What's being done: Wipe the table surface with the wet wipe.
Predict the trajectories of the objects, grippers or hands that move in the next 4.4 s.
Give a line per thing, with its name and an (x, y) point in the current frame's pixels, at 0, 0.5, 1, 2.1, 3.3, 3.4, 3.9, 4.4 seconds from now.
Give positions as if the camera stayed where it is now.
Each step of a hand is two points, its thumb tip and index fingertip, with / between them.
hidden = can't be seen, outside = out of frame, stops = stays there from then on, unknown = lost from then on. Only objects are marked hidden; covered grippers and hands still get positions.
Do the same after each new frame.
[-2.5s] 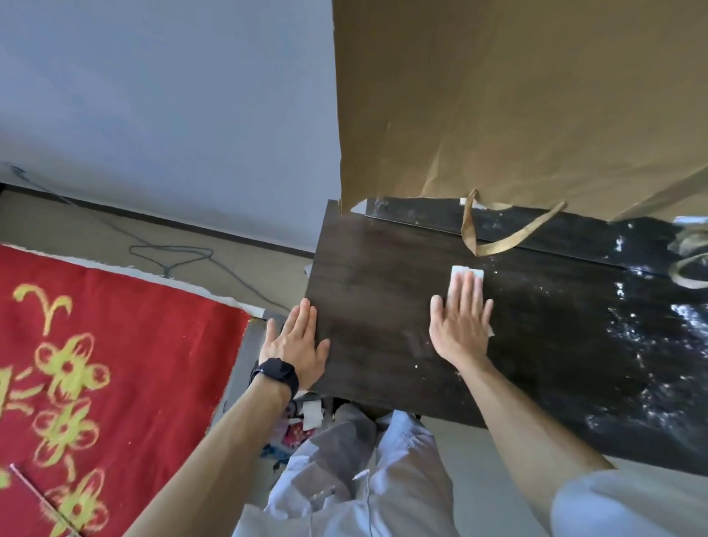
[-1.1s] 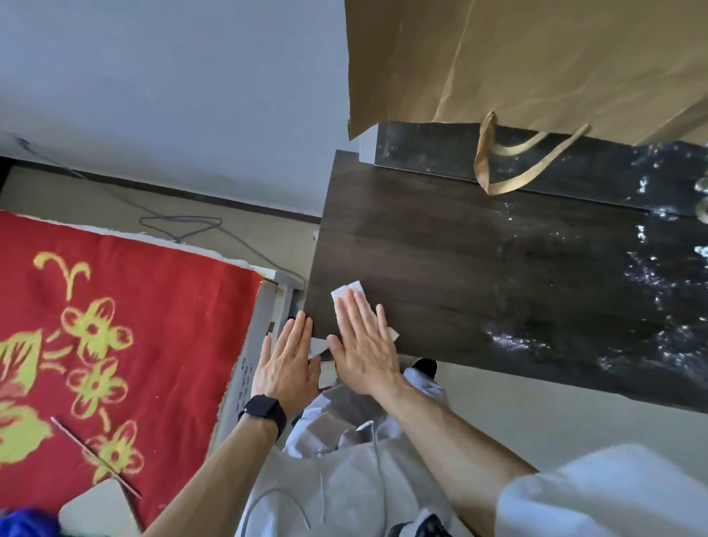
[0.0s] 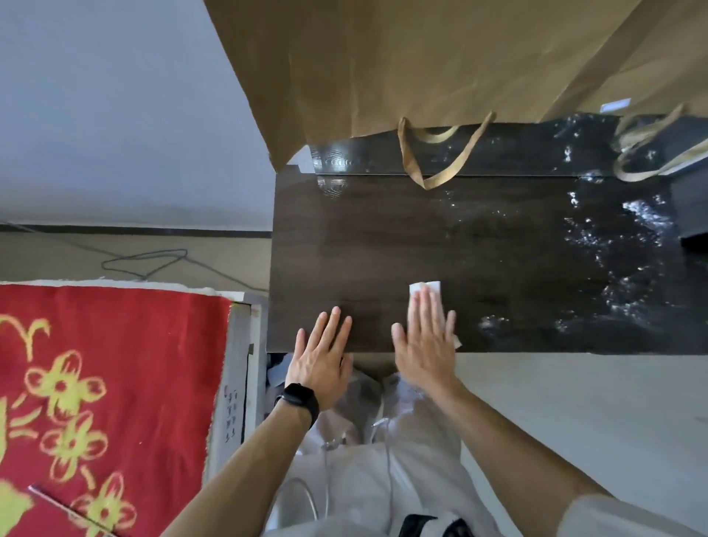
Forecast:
white wet wipe: (426, 296) (492, 301) (478, 282) (421, 228) (431, 222) (476, 210) (378, 259) (406, 264)
left hand: (347, 354)/(345, 321) (357, 350)/(347, 314) (376, 328)/(366, 294) (389, 317)/(365, 293) (397, 292)/(379, 263) (401, 288)/(381, 259) (346, 308)/(335, 278) (330, 314)/(315, 285)
right hand: (402, 323)/(425, 293) (460, 322)/(489, 299) (452, 305)/(473, 275) (406, 262)/(411, 227) (420, 258)/(422, 222) (463, 238)/(469, 207) (377, 294)/(368, 260) (391, 301)/(398, 264)

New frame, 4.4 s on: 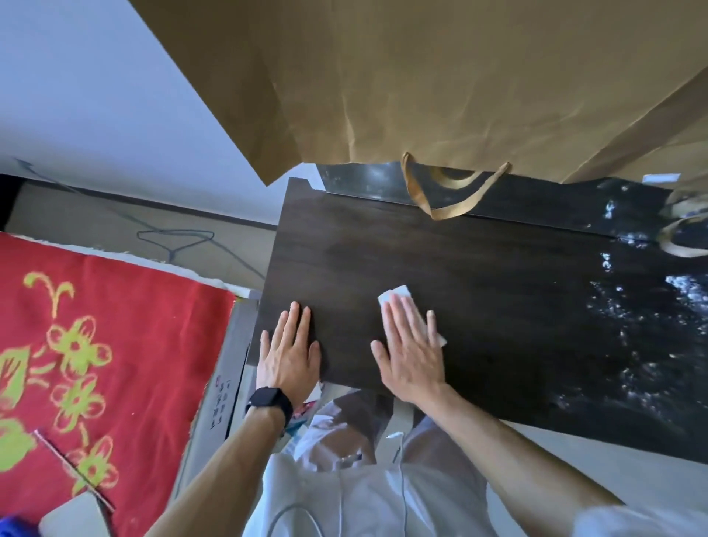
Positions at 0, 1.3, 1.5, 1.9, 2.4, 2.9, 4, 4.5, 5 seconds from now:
white wet wipe: (400, 303) (466, 330) (615, 382) (596, 378) (667, 380) (697, 382) outside outside (635, 312)
left hand: (312, 341)/(303, 308) (416, 348)/(418, 315) (428, 359)/(427, 324) (460, 371)/(459, 334) (509, 383)/(492, 342) (516, 385)/(493, 342) stops
right hand: (378, 339)/(392, 301) (440, 362)/(457, 327) (570, 392)/(607, 379) (561, 401)/(590, 374) (635, 409)/(657, 377) (658, 405)/(687, 375) (673, 376)/(706, 350) (666, 372)/(699, 347) (601, 345)/(625, 310)

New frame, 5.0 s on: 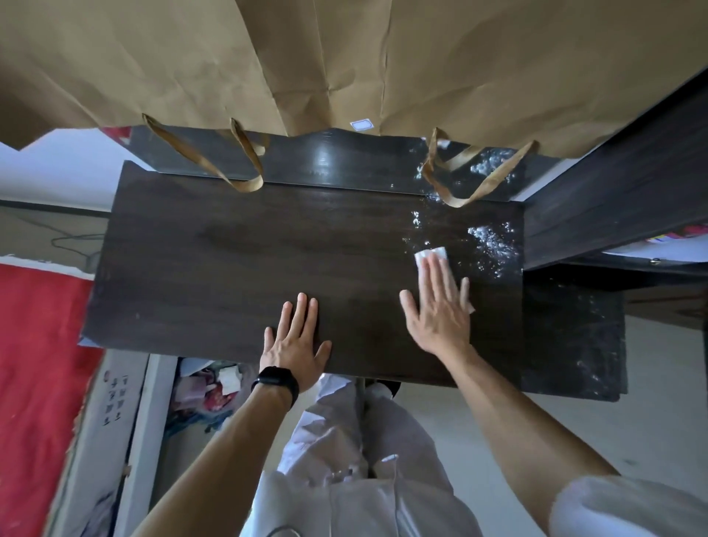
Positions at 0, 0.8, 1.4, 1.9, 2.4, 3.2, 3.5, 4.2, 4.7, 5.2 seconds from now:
white wet wipe: (434, 261) (412, 266) (378, 237) (397, 217) (404, 209) (506, 230) (467, 226) (506, 247) (512, 230) (503, 238)
left hand: (327, 338)/(311, 298) (334, 298)/(323, 255) (324, 303)/(318, 255) stops
right hand: (408, 294)/(427, 260) (374, 293)/(408, 267) (348, 265)/(370, 232) (367, 242)/(392, 211) (372, 237)/(396, 207) (464, 232)/(503, 230) (429, 241)/(465, 223) (458, 252)/(502, 247) (465, 231)/(511, 234) (456, 246)/(502, 240)

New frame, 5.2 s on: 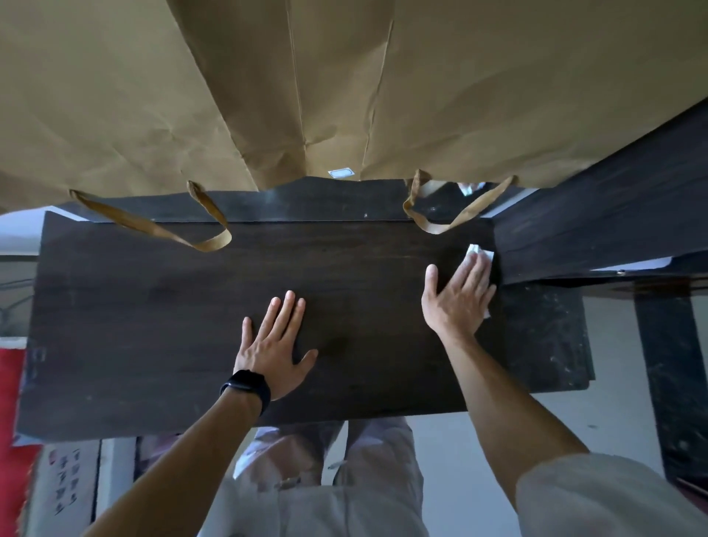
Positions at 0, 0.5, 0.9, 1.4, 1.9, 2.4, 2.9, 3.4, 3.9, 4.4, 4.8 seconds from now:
white wet wipe: (480, 258) (497, 290) (482, 279) (504, 327) (507, 330) (482, 244) (508, 370) (459, 345) (456, 327) (514, 344) (316, 358)
left hand: (316, 347)/(298, 298) (317, 348)/(299, 298) (317, 346)/(298, 297) (318, 348)/(299, 297) (318, 349)/(299, 299) (317, 350)/(299, 298) (311, 361)/(295, 307) (310, 369)/(293, 317) (320, 374)/(304, 322) (324, 376)/(304, 325) (273, 377)/(261, 338)
right hand: (436, 270)/(479, 258) (453, 288)/(498, 288) (431, 292)/(476, 278) (456, 322)/(503, 327) (458, 337)/(506, 329) (441, 253)/(479, 242) (462, 363)/(507, 368) (418, 370)/(456, 343) (413, 344)/(455, 326) (464, 345)/(507, 338) (309, 406)/(307, 360)

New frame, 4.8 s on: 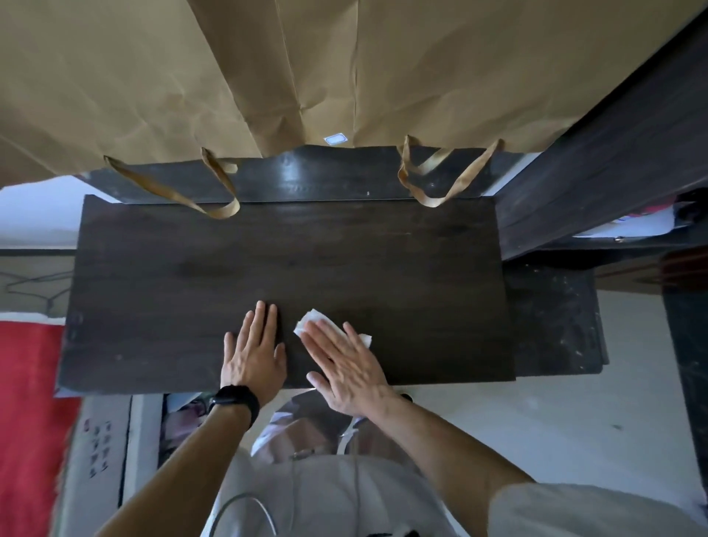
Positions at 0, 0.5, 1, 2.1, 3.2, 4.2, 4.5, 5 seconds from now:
white wet wipe: (321, 327) (439, 271) (440, 239) (288, 264) (305, 336) (219, 362) (378, 368) (506, 354)
left hand: (280, 343)/(270, 307) (284, 331)/(270, 296) (259, 346)/(249, 312) (198, 414)/(182, 375) (157, 421)/(136, 377) (155, 407)/(139, 370) (275, 399)/(271, 360) (436, 405)/(431, 362)
right hand: (313, 371)/(311, 328) (398, 289)/(433, 269) (409, 262)/(437, 240) (267, 300)/(284, 265) (280, 377)/(302, 335) (232, 397)/(213, 368) (366, 410)/(372, 370) (482, 377)/(502, 349)

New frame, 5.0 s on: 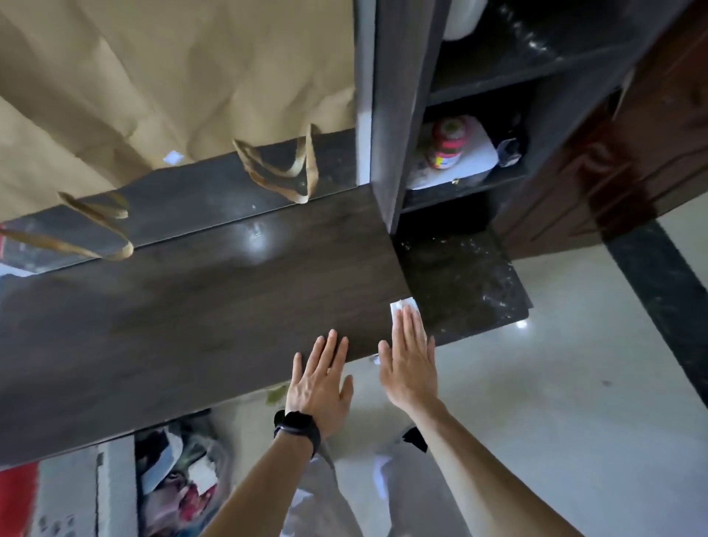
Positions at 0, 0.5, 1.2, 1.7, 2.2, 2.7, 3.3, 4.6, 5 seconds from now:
white wet wipe: (406, 311) (417, 355) (411, 279) (417, 290) (405, 284) (382, 259) (422, 335) (409, 254) (426, 309)
left hand: (348, 375)/(341, 338) (393, 310)/(388, 282) (389, 292)/(376, 268) (376, 301)/(357, 275) (377, 300)/(360, 274) (365, 294)/(347, 277) (369, 293)/(350, 275) (405, 284)/(391, 261) (403, 285)/(390, 261)
right hand: (389, 339)/(403, 309) (427, 329)/(418, 316) (416, 289)/(406, 280) (421, 320)/(418, 292) (412, 314)/(397, 292) (395, 287)/(376, 265) (427, 353)/(417, 325) (407, 280)/(410, 252) (428, 341)/(429, 311)

